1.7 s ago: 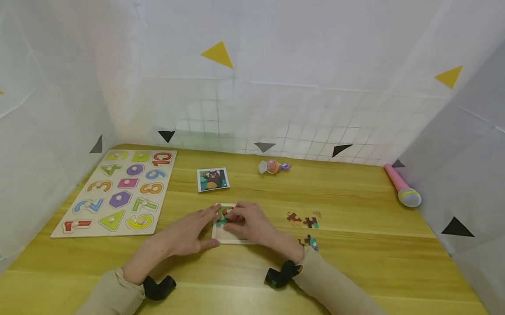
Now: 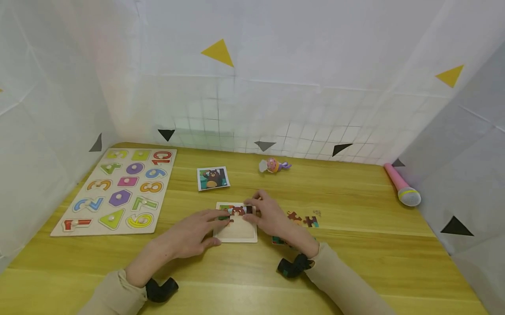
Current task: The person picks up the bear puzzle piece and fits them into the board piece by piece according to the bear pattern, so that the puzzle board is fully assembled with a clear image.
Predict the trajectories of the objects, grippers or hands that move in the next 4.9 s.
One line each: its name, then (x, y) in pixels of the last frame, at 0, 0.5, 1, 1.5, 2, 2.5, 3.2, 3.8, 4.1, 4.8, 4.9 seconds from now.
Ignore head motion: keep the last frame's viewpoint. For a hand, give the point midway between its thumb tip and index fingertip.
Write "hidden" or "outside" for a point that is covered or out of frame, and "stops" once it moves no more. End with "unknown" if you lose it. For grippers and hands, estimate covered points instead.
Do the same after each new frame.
right hand: (248, 211) (249, 210) (249, 211) (263, 209) (296, 209) (302, 214) stops

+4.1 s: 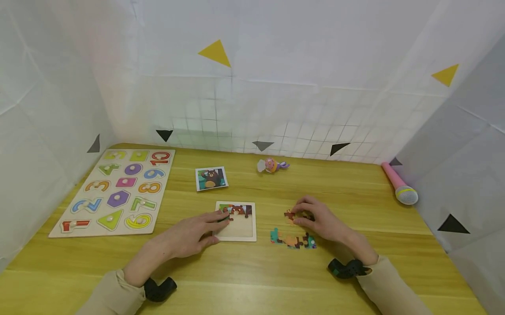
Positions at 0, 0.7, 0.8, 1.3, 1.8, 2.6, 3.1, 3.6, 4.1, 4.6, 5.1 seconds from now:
brown and orange bear chest puzzle piece: (291, 215) (290, 214) (288, 215) (275, 213) (247, 215) (235, 219) stops
right hand: (298, 218) (298, 215) (297, 215) (284, 212) (257, 214) (244, 219) (243, 221) (243, 220) (245, 222) (242, 218) (241, 217)

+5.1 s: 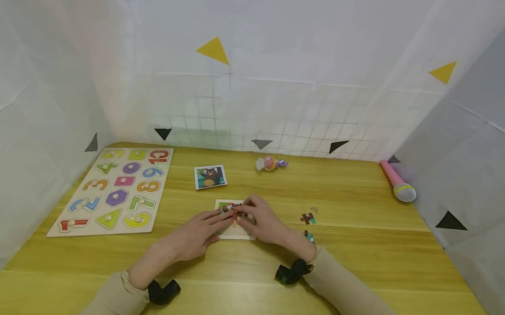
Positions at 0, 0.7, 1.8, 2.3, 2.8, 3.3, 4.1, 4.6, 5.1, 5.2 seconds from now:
right hand: (240, 215) (241, 215) (249, 208) (249, 208) (262, 206) (295, 208) (315, 218) stops

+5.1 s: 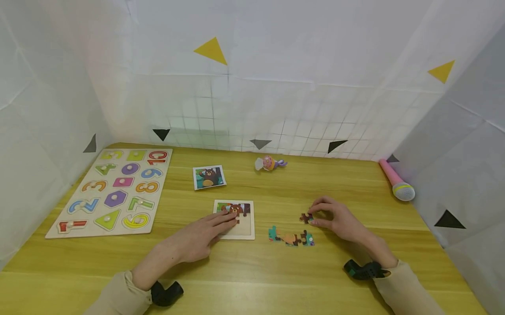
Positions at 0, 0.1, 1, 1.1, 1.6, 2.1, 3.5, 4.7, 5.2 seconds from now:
dark brown and green puzzle piece: (307, 218) (307, 218) (291, 215) (286, 214) (252, 213) (244, 214) (244, 216) (245, 218) (250, 216)
right hand: (315, 218) (315, 217) (299, 214) (293, 214) (262, 215) (252, 215) (250, 221) stops

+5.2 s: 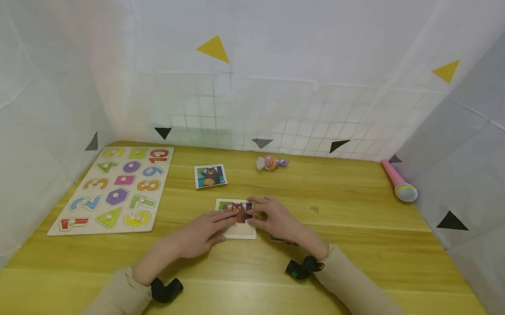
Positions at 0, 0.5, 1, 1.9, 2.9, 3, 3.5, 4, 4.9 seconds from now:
teal corner puzzle piece: (274, 238) (274, 238) (274, 238) (274, 238) (275, 232) (275, 232) (273, 230) (272, 226) (245, 220)
right hand: (252, 219) (257, 216) (258, 214) (279, 219) (282, 236) (282, 236) (282, 234) (282, 228) (255, 221)

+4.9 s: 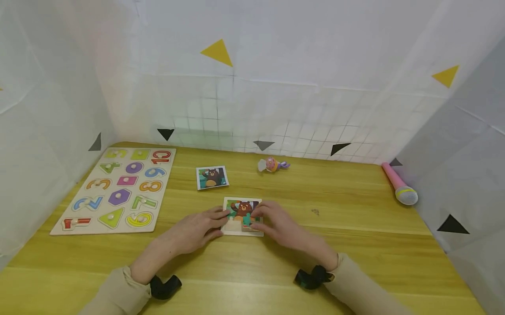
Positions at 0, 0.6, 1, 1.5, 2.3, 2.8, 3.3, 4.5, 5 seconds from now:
teal corner puzzle piece: (247, 221) (232, 220) (231, 222) (230, 223) (231, 225) stops
right hand: (257, 223) (241, 223) (240, 227) (238, 228) (239, 227) (241, 223) (252, 213) (262, 212) (289, 222)

